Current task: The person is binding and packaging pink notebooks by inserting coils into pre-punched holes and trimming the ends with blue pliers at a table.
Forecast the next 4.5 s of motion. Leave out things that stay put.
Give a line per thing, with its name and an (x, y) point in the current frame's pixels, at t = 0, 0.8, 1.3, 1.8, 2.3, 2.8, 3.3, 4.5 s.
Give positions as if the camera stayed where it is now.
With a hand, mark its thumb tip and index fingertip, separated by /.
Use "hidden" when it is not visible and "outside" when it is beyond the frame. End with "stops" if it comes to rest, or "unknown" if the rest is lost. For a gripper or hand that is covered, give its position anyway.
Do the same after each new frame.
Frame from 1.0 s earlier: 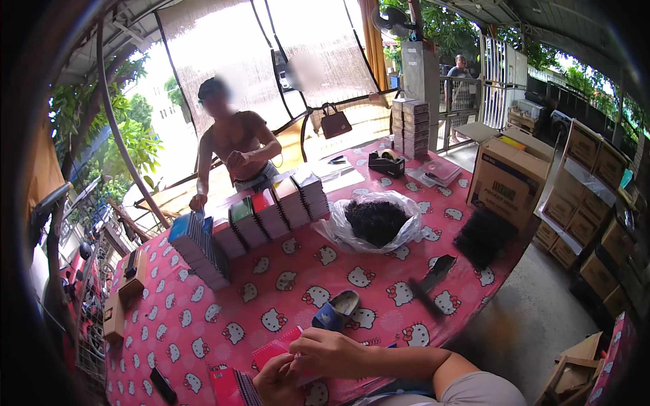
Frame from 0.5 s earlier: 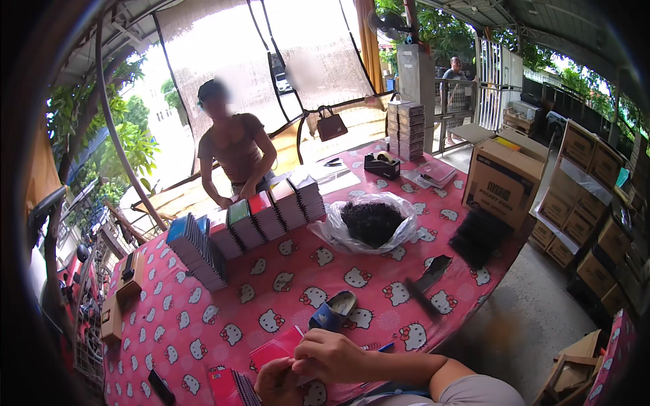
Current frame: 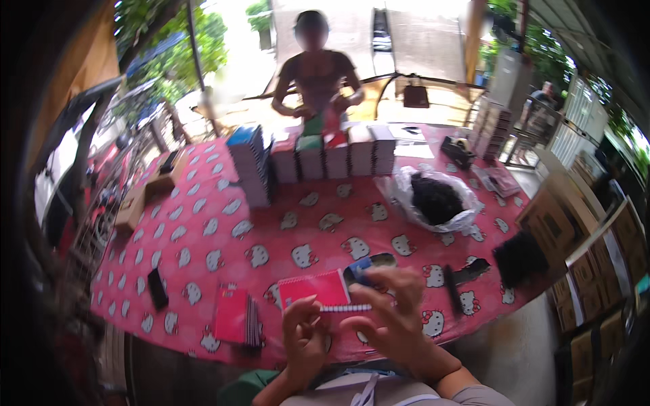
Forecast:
pink spiral notebook: (340, 313) (242, 312) (235, 311) (227, 309) stops
black binding coil: hidden hidden hidden hidden hidden hidden (441, 276) (361, 276)
left hand: (322, 318)/(306, 297) (219, 327)/(219, 318) (209, 332)/(213, 321) (248, 313)/(240, 298) (303, 305)/(293, 276) (336, 296)/(335, 287) (328, 287)/(325, 278) (343, 284)/(335, 280)
right hand: (349, 316)/(368, 284) (257, 276)/(255, 277) (244, 288)/(249, 285) (346, 280)/(356, 273) (342, 294)/(353, 283) (383, 287)/(393, 268) (436, 278)/(441, 277) (350, 278)/(348, 268)

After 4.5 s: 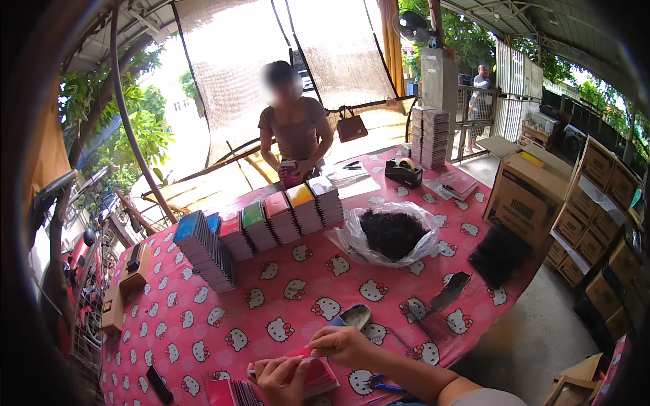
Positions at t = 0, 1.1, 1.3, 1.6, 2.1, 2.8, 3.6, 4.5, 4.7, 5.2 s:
pink notebook: (289, 363) (291, 364) (292, 365) (288, 371) (289, 374) (299, 368) (313, 362) (301, 366) (304, 364) (244, 383)
blue slipper: (351, 320) (351, 320) (351, 320) (351, 320) (351, 320) (330, 324) (301, 325) (325, 342) stops
blue-handled pliers: (383, 384) (383, 384) (383, 384) (383, 384) (383, 384) (383, 384) (383, 384) (332, 390) (328, 391) (361, 377)
black binding coil: (325, 346) (325, 357) (324, 357) (310, 364) (314, 366) (318, 360) (309, 359) (306, 367) (309, 363) (239, 377)
left hand: (307, 361)/(299, 359) (305, 367)/(299, 358) (303, 368)/(299, 358) (301, 370)/(298, 360) (304, 375)/(300, 362) (310, 368)/(294, 354) (280, 370)/(265, 356) (313, 385)/(303, 385) (313, 387)/(305, 383) (217, 399)/(204, 394)
right hand: (315, 351)/(310, 342) (315, 361)/(318, 350) (314, 362)/(317, 353) (310, 365)/(312, 357) (325, 363)/(320, 357) (342, 326)/(333, 313) (316, 317)/(304, 307) (349, 395)/(339, 372) (345, 397)/(335, 375) (372, 384)/(368, 367)

